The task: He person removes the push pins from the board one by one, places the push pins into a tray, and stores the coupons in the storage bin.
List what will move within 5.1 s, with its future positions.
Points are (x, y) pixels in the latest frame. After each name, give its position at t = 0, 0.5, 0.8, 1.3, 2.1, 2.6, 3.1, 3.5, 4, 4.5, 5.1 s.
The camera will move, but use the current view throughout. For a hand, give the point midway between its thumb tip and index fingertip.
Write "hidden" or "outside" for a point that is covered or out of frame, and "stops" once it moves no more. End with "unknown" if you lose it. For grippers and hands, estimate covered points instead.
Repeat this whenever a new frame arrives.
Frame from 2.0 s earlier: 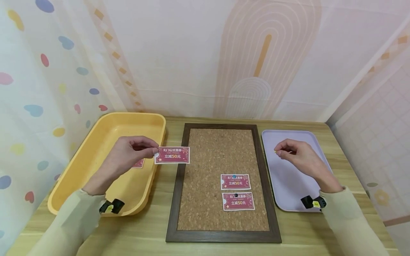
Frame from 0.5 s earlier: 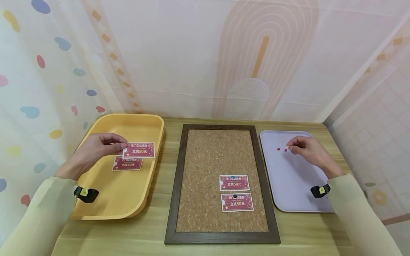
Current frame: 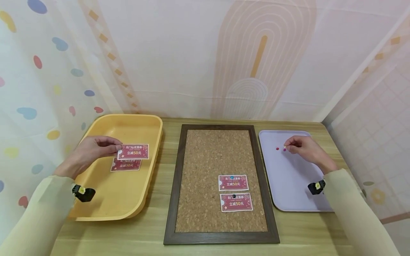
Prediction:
pink coupon: (133, 151) (131, 154) (130, 156) (128, 159) stops
left hand: (114, 146) (111, 149) (111, 151) (110, 153) (106, 145) (115, 136) (137, 139) (161, 148) (192, 163) (209, 173) (213, 173)
right hand: (275, 148) (273, 149) (273, 151) (273, 153) (272, 148) (270, 146) (264, 150) (256, 157) (242, 166) (230, 172) (224, 175)

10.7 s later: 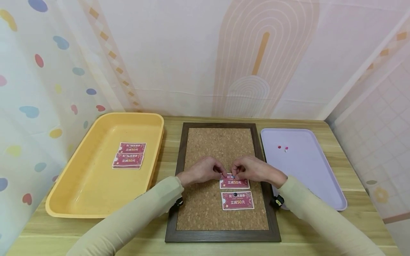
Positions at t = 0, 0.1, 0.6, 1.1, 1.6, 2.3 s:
pink coupon: (234, 181) (234, 181) (235, 181) (233, 179) (233, 173) (228, 164)
blue push pin: (234, 176) (233, 176) (236, 173) (241, 168) (246, 163) (253, 158)
left hand: (215, 176) (215, 176) (216, 176) (215, 171) (214, 166) (207, 158)
right hand: (225, 176) (225, 176) (228, 172) (233, 166) (237, 162) (246, 157)

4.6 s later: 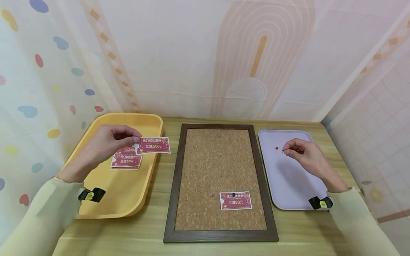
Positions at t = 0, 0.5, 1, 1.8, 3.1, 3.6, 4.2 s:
pink coupon: (152, 145) (141, 145) (134, 146) (134, 147) (132, 157) stops
left hand: (132, 139) (122, 138) (117, 139) (116, 141) (118, 149) (116, 139) (133, 136)

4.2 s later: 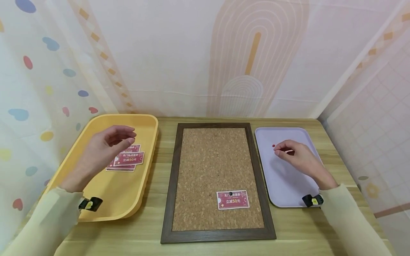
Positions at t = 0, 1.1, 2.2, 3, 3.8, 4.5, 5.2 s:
left hand: (127, 137) (182, 166) (207, 191) (210, 195) (210, 198) (212, 198) (214, 195)
right hand: (266, 151) (246, 165) (228, 183) (222, 189) (223, 193) stops

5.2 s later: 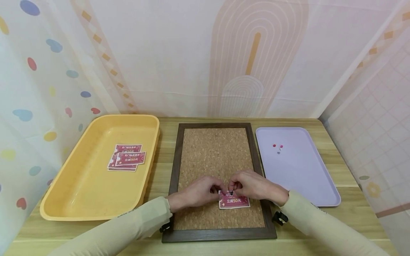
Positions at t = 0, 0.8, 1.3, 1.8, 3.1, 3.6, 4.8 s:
black push pin: (231, 193) (231, 193) (231, 193) (231, 193) (231, 193) (232, 193) (241, 179)
right hand: (224, 192) (224, 192) (223, 193) (224, 192) (223, 193) (224, 193) (232, 178)

